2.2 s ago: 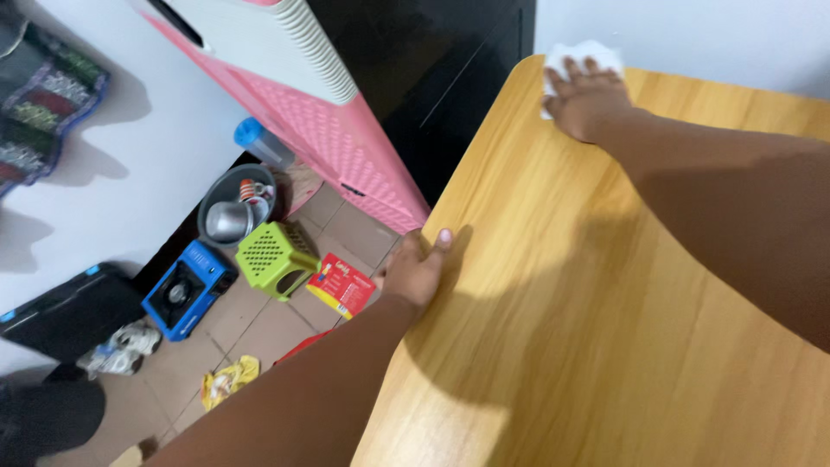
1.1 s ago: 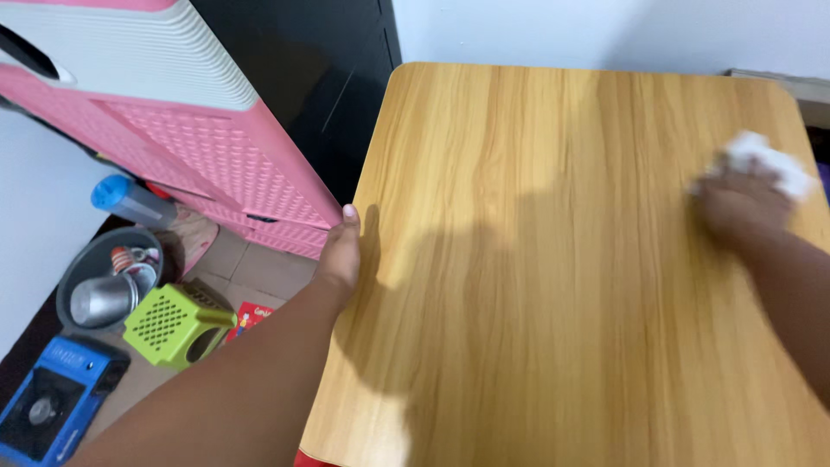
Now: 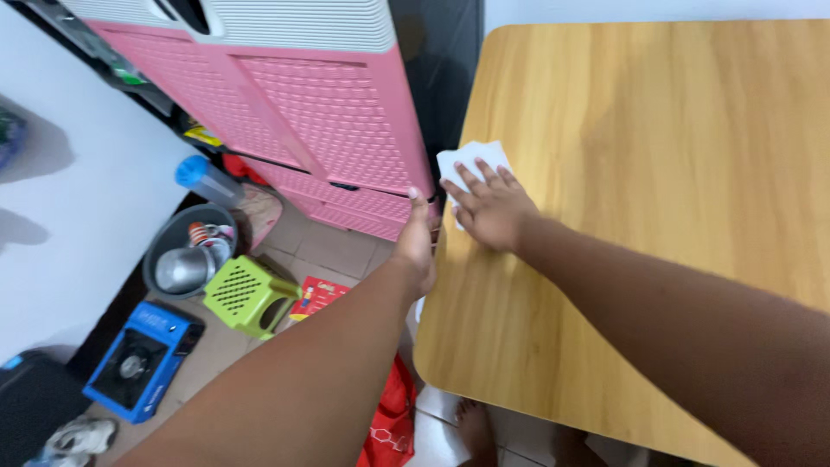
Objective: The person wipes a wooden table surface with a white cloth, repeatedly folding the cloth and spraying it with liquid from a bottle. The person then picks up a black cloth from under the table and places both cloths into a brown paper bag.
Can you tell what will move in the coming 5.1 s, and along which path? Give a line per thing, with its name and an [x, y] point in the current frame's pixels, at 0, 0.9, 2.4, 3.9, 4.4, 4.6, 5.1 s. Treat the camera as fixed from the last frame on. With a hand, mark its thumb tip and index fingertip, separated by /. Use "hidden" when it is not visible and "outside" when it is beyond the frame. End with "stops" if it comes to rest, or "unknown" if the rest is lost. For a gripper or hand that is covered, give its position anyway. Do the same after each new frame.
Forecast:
white cloth: [472, 169] [483, 235] outside [764, 274] [517, 188] [632, 93] [477, 136]
left hand: [414, 190]/[460, 216] [417, 196]/[467, 216] [439, 286]/[420, 272] [573, 264]/[534, 241] [526, 195]/[482, 177] [511, 193]/[451, 174] [480, 197]/[464, 196]
right hand: [472, 200]/[464, 172] [466, 278]/[467, 250] [733, 300]/[773, 262] [673, 294]/[707, 251] [514, 259]/[510, 232] [618, 150]/[612, 149] [486, 180]/[467, 160]

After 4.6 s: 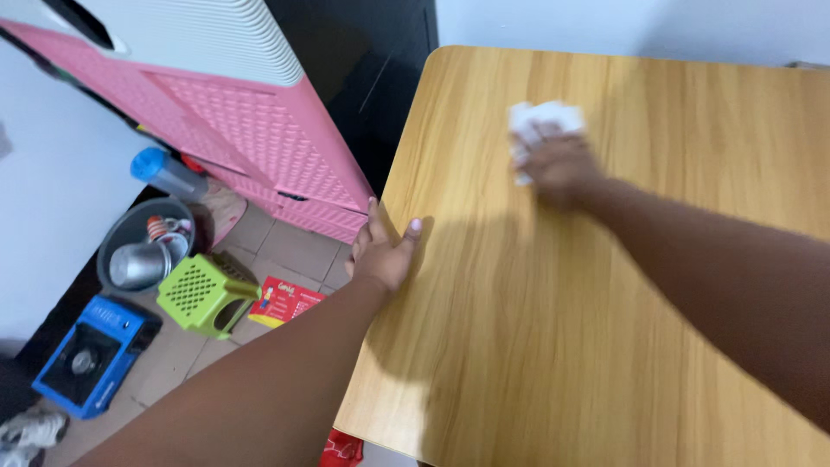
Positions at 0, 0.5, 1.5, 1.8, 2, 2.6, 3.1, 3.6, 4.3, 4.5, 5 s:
white cloth: [545, 127] [395, 164] [437, 66] [444, 50] [470, 59] [653, 69] outside [792, 208] outside [826, 89] [699, 88]
left hand: [419, 223]/[369, 201] [388, 227]/[382, 222] [429, 265]/[382, 227] [430, 264]/[384, 227] [426, 268]/[384, 229] [416, 266]/[379, 234] [415, 255]/[376, 217] [613, 205]/[609, 150] [668, 192]/[652, 145] [675, 192]/[658, 144] [675, 196]/[660, 144]
right hand: [532, 181]/[530, 178] [402, 208]/[387, 187] [422, 102]/[416, 98] [425, 81]/[418, 64] [469, 59]/[470, 39] [652, 69]/[667, 55] [776, 122]/[818, 104] [731, 226]/[793, 203] [801, 145]/outside [792, 96]/[822, 78] [704, 82]/[705, 76]

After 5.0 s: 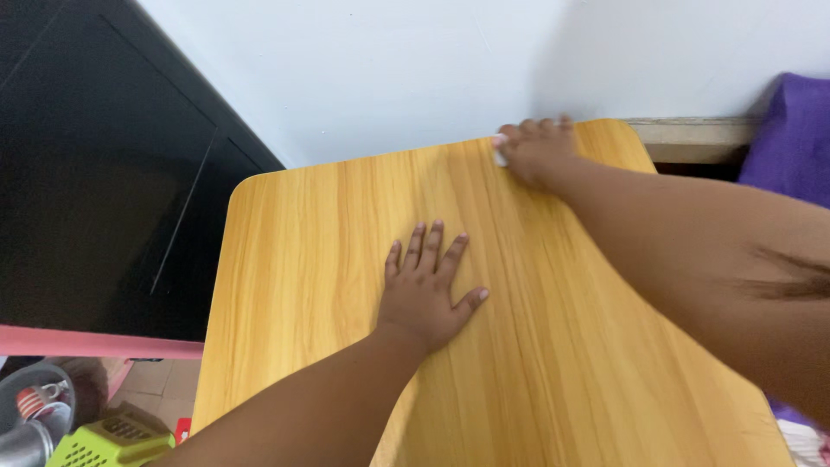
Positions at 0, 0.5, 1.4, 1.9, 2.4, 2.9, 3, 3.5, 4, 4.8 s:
white cloth: [501, 149] [639, 191] outside outside outside outside outside outside outside outside
left hand: [483, 290]/[460, 234] [481, 288]/[459, 236] [460, 297]/[438, 249] outside outside outside outside outside outside outside
right hand: [498, 146]/[504, 134] [640, 178]/[644, 196] outside outside outside outside outside outside outside outside

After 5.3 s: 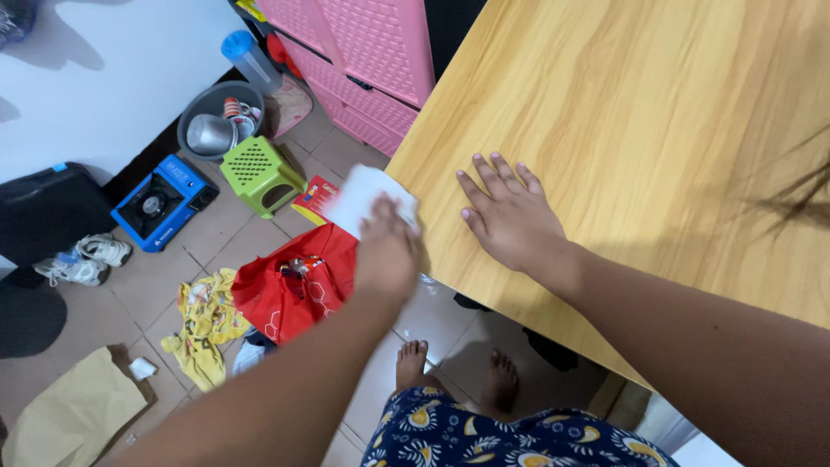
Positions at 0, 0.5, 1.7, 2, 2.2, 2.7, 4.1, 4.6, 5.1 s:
white cloth: [370, 201] [420, 220] [609, 199] [448, 195] [410, 240] [487, 208] [552, 210] [681, 207] [759, 210]
left hand: [414, 231]/[403, 228] [453, 277]/[447, 242] [373, 193]/[380, 193] [361, 169]/[397, 185] [351, 170]/[381, 187] [452, 211]/[470, 212] [508, 202]/[525, 198] [557, 212]/[587, 181] [528, 191]/[490, 135]
right hand: [465, 212]/[463, 174] [471, 204]/[468, 171] [563, 196]/[592, 158] [424, 244]/[446, 191] [408, 280]/[386, 247] [554, 167]/[528, 148] [620, 193]/[579, 206] [705, 205]/[703, 186] [689, 214]/[735, 193]

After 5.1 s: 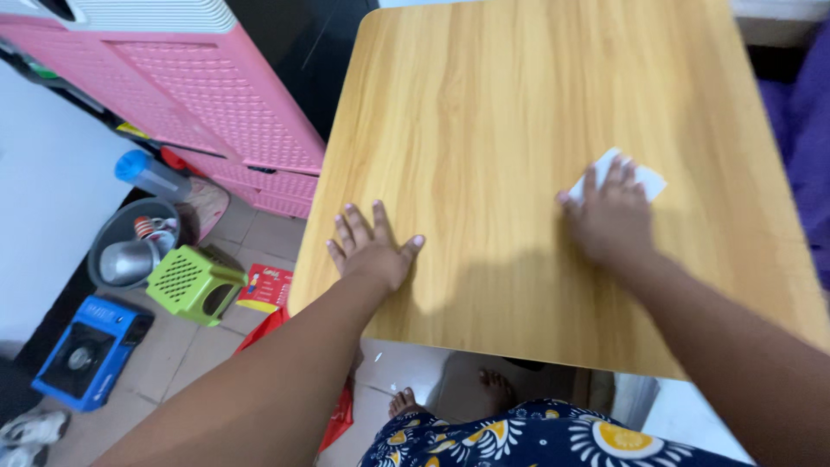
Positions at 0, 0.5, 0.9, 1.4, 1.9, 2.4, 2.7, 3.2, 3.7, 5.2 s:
white cloth: [620, 179] [425, 197] [406, 265] [389, 308] [475, 201] [301, 289] [362, 195] [431, 271] [399, 247] [329, 375]
left hand: [425, 236]/[375, 198] [384, 223]/[370, 208] [377, 222]/[396, 221] [305, 271]/[316, 272] [288, 314]/[306, 312] [237, 314]/[299, 311] [242, 321]/[300, 310] [290, 321]/[305, 307] [313, 297]/[332, 299] [303, 376]/[310, 367]
right hand: [569, 202]/[599, 171] [429, 226]/[399, 191] [408, 252]/[395, 194] [390, 288]/[368, 247] [488, 214]/[478, 194] [336, 313]/[301, 300] [380, 216]/[349, 197] [464, 300]/[423, 284] [407, 288]/[403, 257] [333, 380]/[330, 365]

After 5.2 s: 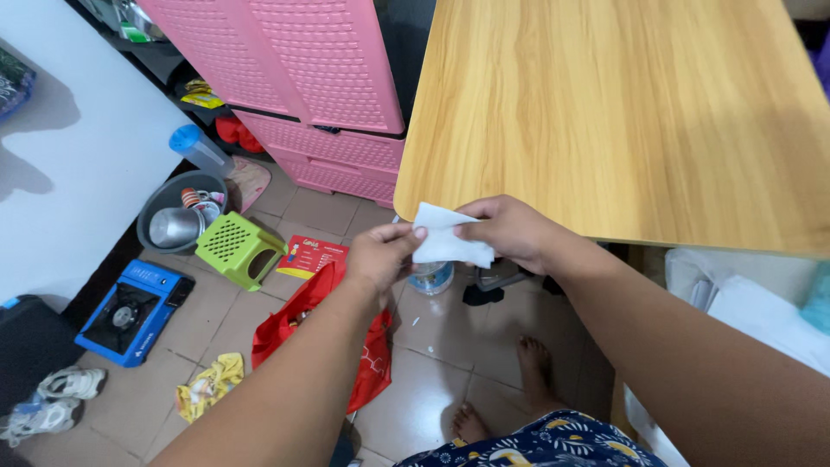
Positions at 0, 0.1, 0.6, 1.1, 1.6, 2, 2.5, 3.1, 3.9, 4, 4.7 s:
white cloth: [449, 236] [453, 243] [640, 180] [408, 258] [400, 253] [454, 237] [450, 233] [462, 224] [495, 222] [495, 223] [486, 234]
wooden folding table: [610, 84] [610, 84] [610, 84] [610, 84] [613, 113] [622, 105] [639, 98] [634, 94] [635, 91] [635, 92] [657, 108]
left hand: [426, 235]/[425, 235] [422, 238]/[425, 237] [423, 253]/[422, 232] [383, 236]/[371, 234] [388, 236]/[400, 232] [448, 224]/[461, 214] [446, 227]/[450, 207] [457, 217]/[459, 208] [485, 214]/[492, 204] [487, 216]/[494, 207] [472, 235]/[486, 201]
right hand: [459, 232]/[449, 229] [487, 224]/[478, 219] [621, 193]/[627, 184] [410, 235]/[400, 232] [567, 229]/[556, 231] [585, 239]/[573, 233] [574, 225]/[557, 220] [589, 214]/[567, 209] [597, 215]/[580, 220] [595, 218]/[578, 222] [594, 215]/[575, 227]

